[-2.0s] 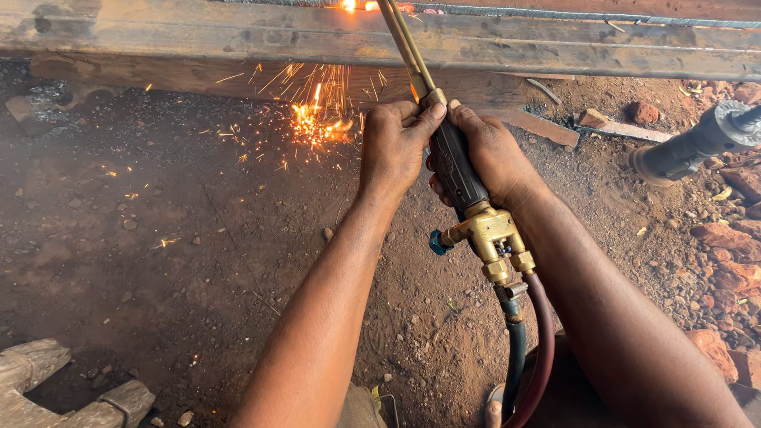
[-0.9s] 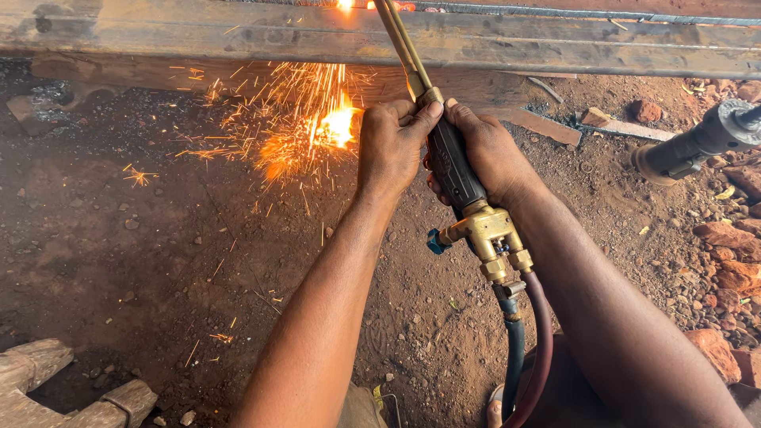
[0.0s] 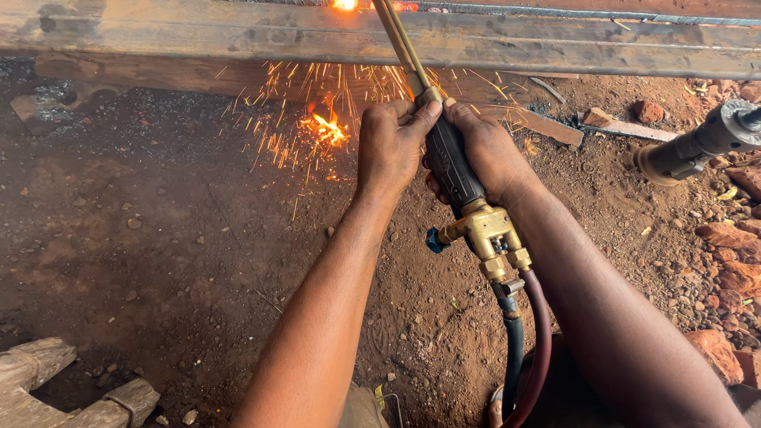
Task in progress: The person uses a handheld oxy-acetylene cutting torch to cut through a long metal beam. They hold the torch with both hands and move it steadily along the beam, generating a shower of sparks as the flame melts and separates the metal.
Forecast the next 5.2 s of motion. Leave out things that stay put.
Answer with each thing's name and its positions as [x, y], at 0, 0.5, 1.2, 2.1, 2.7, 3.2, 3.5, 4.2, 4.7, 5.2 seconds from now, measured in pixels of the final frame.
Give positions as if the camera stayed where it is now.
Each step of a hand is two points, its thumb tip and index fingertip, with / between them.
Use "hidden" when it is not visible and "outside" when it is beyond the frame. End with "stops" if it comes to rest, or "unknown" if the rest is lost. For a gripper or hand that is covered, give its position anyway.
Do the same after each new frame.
brass cutting torch with black handle and hoses: [453, 168] [452, 169] [452, 169] [451, 167] [449, 167] [459, 182] [456, 199] [438, 201] [430, 199] [430, 183]
left hand: [437, 102]/[432, 129] [436, 101]/[425, 134] [437, 103]/[425, 136] [434, 101]/[430, 131] [432, 99]/[421, 134] [454, 108]/[452, 114] [448, 139]/[432, 143] [433, 133]/[423, 119] [425, 133]/[413, 129] [441, 105]/[428, 100]
right hand: [454, 102]/[438, 138] [452, 100]/[434, 137] [454, 101]/[434, 137] [452, 99]/[432, 134] [451, 99]/[431, 132] [462, 128]/[419, 139] [449, 153]/[413, 171] [435, 158]/[414, 173] [432, 157]/[412, 163] [428, 144]/[409, 149]

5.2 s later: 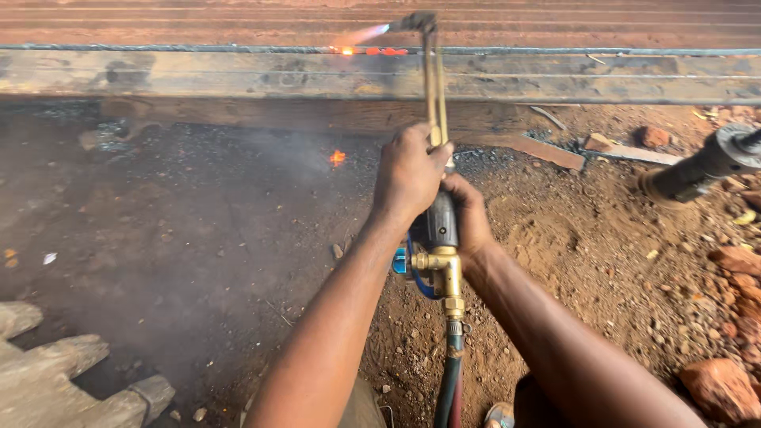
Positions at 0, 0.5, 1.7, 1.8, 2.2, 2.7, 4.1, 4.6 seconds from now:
brass cutting torch with black handle and hoses: [441, 214] [515, 184] [378, 171] [344, 187] [293, 174] [298, 170] [388, 179] [390, 179]
left hand: [450, 145]/[440, 141] [555, 169]/[513, 163] [405, 75]/[380, 109] [374, 95]/[344, 134] [296, 103]/[294, 143] [279, 113]/[296, 121] [376, 144]/[389, 145] [376, 140]/[390, 147]
right hand: [438, 179]/[423, 184] [512, 164]/[507, 159] [383, 117]/[356, 123] [352, 137]/[327, 142] [299, 120]/[276, 154] [302, 111]/[275, 156] [388, 128]/[375, 162] [390, 127]/[377, 167]

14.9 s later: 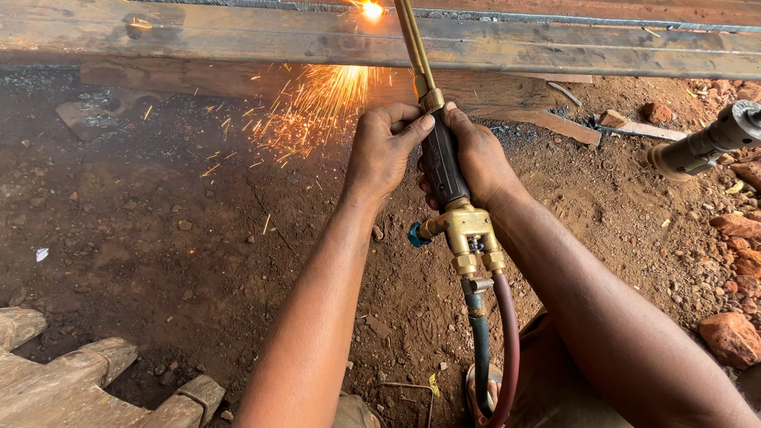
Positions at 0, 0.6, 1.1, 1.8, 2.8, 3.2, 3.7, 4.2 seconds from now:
left hand: [431, 122]/[428, 118] [430, 120]/[428, 117] [430, 118]/[425, 116] [426, 116]/[422, 114] [420, 115]/[419, 113] stops
right hand: [452, 103]/[431, 139] [451, 101]/[430, 139] [449, 101]/[428, 137] [443, 98]/[425, 138] [440, 97]/[422, 133] stops

